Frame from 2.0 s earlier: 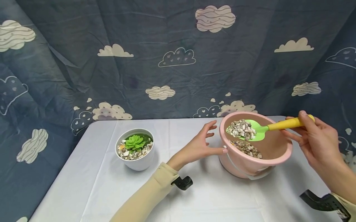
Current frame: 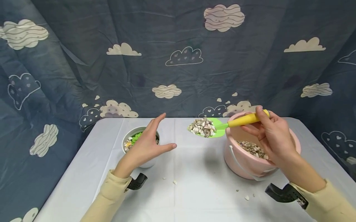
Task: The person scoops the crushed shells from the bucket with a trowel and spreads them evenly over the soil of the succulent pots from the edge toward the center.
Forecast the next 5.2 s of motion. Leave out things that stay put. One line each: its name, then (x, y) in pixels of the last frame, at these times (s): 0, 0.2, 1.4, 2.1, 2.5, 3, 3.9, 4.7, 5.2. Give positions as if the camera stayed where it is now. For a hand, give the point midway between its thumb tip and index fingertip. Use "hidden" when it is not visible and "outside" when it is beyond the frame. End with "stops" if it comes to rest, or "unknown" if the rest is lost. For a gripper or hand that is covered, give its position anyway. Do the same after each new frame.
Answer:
green trowel with yellow handle: (227, 125) (222, 125) (194, 132) (178, 135) (172, 135) (163, 133) (160, 132) stops
left hand: (176, 128) (170, 129) (141, 140) (140, 142) stops
right hand: (260, 109) (254, 110) (223, 117) (206, 121) (198, 122) (189, 121) (183, 118) (182, 116) (181, 116)

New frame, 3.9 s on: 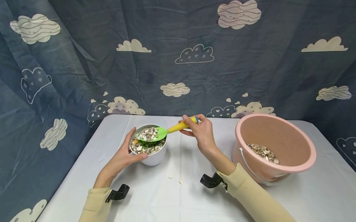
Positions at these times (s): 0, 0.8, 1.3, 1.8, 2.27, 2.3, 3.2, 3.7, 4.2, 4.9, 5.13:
green trowel with yellow handle: (167, 131) (167, 131) (166, 131) (165, 131) (164, 131) (164, 131) (164, 132) (167, 126) (172, 123) stops

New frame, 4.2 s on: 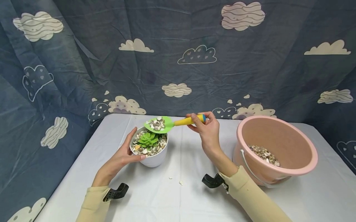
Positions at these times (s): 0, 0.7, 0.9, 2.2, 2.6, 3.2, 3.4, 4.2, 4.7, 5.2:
right hand: (199, 115) (197, 117) (196, 117) (198, 118) (199, 118) (198, 119) (198, 119) (200, 120) (202, 122) (204, 121)

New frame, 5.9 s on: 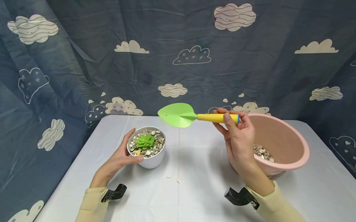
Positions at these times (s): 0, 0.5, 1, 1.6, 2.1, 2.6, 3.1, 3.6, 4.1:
green trowel with yellow handle: (197, 117) (240, 121) (277, 116) (278, 132) (273, 143) (268, 144) (264, 144) (260, 143) (259, 142)
right hand: (231, 113) (282, 117) (325, 107) (307, 109) (288, 119) (280, 121) (276, 120) (271, 118) (267, 118)

